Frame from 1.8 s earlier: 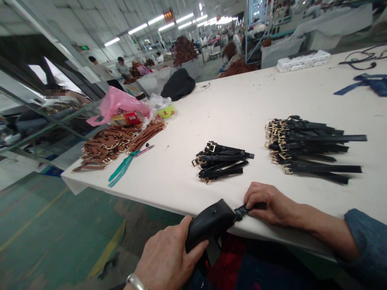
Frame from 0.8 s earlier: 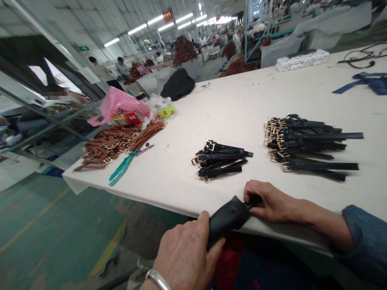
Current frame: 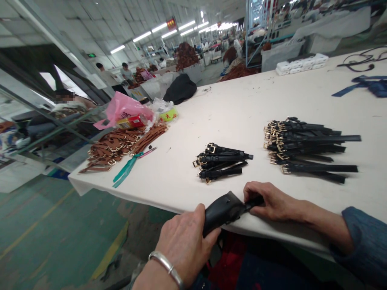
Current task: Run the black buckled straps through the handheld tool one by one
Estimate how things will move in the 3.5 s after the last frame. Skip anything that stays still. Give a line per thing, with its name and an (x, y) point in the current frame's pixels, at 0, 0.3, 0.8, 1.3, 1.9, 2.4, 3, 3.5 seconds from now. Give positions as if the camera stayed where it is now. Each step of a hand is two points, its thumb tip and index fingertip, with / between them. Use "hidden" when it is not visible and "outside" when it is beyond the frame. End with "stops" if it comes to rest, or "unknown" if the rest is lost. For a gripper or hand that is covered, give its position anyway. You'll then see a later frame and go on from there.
black handheld trimmer with hose: (220, 212) (223, 208) (202, 210) (215, 217) (228, 204) (229, 202) (221, 210) (206, 196)
black strap with gold buckle: (250, 204) (252, 201) (243, 202) (240, 201) (248, 197) (247, 195) (245, 199) (243, 199)
left hand: (217, 226)/(207, 222) (220, 222)/(208, 217) (195, 227)/(187, 225) (202, 233)/(200, 230) (217, 217)/(213, 213) (219, 214)/(214, 209) (208, 222)/(203, 219) (200, 210)/(192, 208)
right hand: (258, 209)/(250, 203) (257, 207)/(251, 201) (252, 203)/(244, 200) (247, 198)/(243, 200) (249, 194)/(236, 179) stops

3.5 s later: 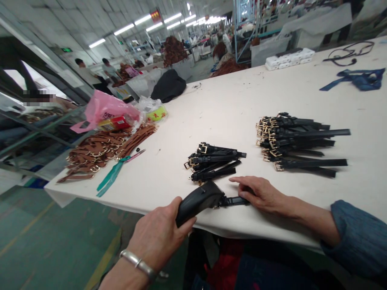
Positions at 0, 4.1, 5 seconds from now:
black handheld trimmer with hose: (198, 201) hidden (202, 226)
right hand: (243, 193)/(231, 181) (242, 214)/(235, 208) (234, 212)/(234, 215)

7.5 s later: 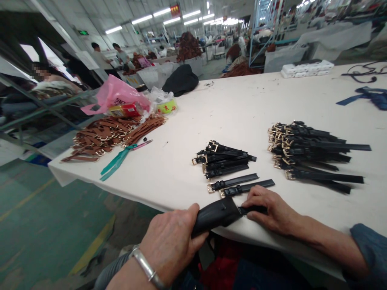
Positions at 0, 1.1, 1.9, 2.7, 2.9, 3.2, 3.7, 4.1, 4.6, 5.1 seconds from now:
black handheld trimmer with hose: (215, 216) (208, 227) (216, 222) (210, 237) (215, 235) (230, 227) (224, 235) (227, 218) (230, 228) (207, 230)
black strap with gold buckle: (251, 209) (249, 210) (252, 207) (248, 222) (250, 221) (262, 214) (258, 216) (261, 215) (261, 214) (251, 218)
left hand: (205, 230)/(199, 224) (194, 241)/(191, 235) (206, 239)/(201, 231) (197, 257)/(193, 252) (200, 255)/(196, 252) (217, 242)/(212, 234) (208, 255)/(205, 247) (216, 236)/(206, 230) (218, 245)/(212, 237) (196, 251)/(191, 241)
right hand: (252, 216)/(243, 210) (251, 215)/(243, 210) (264, 213)/(243, 205) (265, 227)/(256, 233) (264, 223)/(259, 232) (260, 223)/(259, 221) (261, 224)/(262, 217) (263, 223)/(262, 218) (261, 223)/(262, 216) (262, 221)/(253, 216)

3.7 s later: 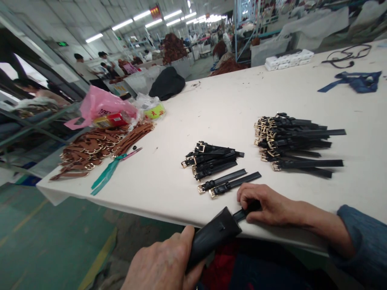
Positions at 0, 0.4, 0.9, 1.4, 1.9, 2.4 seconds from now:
black handheld trimmer with hose: (213, 234) (216, 217) (218, 227) (197, 231) (211, 232) (205, 235)
black strap with gold buckle: (247, 210) (250, 209) (249, 208) (240, 213) (242, 219) (242, 222)
left hand: (197, 256)/(195, 249) (205, 236)/(197, 231) (206, 245)/(202, 238) (185, 254)/(182, 244) (198, 254)/(196, 245) (194, 260)/(191, 249)
right hand: (250, 217)/(250, 211) (252, 216)/(250, 212) (250, 217)/(250, 210) (251, 215)/(242, 212) (252, 215)/(247, 218) (251, 215)/(250, 219)

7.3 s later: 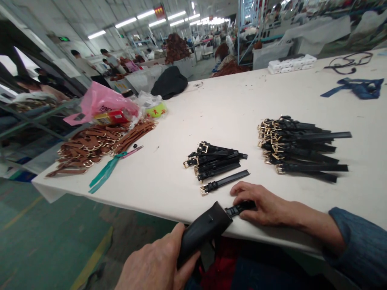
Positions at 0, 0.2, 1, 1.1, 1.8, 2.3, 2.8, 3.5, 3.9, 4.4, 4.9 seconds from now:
black handheld trimmer with hose: (204, 228) (209, 228) (220, 216) (214, 216) (210, 215) (192, 221) (210, 223) (202, 232) (212, 231) (202, 232) (219, 220)
left hand: (192, 249)/(189, 242) (193, 252)/(191, 245) (210, 235)/(203, 229) (205, 233)/(196, 228) (203, 234)/(194, 229) (184, 245)/(177, 236) (199, 243)/(193, 236) (191, 254)/(187, 249) (199, 252)/(194, 248) (193, 252)/(187, 247) (210, 239)/(201, 231)
right hand: (245, 214)/(237, 211) (245, 217)/(235, 211) (245, 213)/(236, 209) (245, 214)/(236, 208) (242, 214)/(234, 210) (245, 211)/(242, 214) (242, 216)/(235, 213) (235, 207)/(239, 212) (235, 197)/(238, 203) (253, 214)/(240, 205) (247, 217)/(240, 211)

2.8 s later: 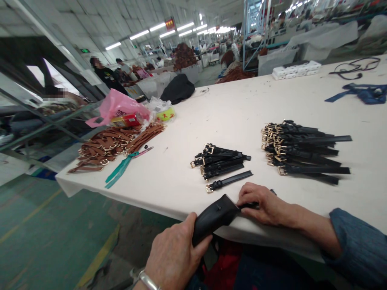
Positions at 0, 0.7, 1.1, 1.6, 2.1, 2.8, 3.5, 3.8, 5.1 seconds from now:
black handheld trimmer with hose: (213, 217) (207, 225) (216, 224) (206, 226) (222, 215) (221, 211) (211, 216) (212, 223) hidden
black strap with gold buckle: (248, 205) (249, 204) (249, 205) (250, 203) (252, 201) (252, 201) (250, 204) (250, 207) (300, 134)
left hand: (204, 234)/(198, 229) (196, 244)/(193, 240) (204, 242)/(199, 239) (198, 243)/(192, 238) (213, 231)/(206, 225) (214, 225)/(205, 220) (206, 232)/(197, 226) (204, 245)/(197, 235) unknown
right hand: (244, 213)/(237, 210) (237, 203)/(241, 208) (237, 195)/(241, 200) (254, 210)/(242, 202) (249, 214)/(242, 208) (252, 213)/(247, 205) (251, 212)/(245, 205) (247, 214)/(241, 207) (297, 137)/(295, 133)

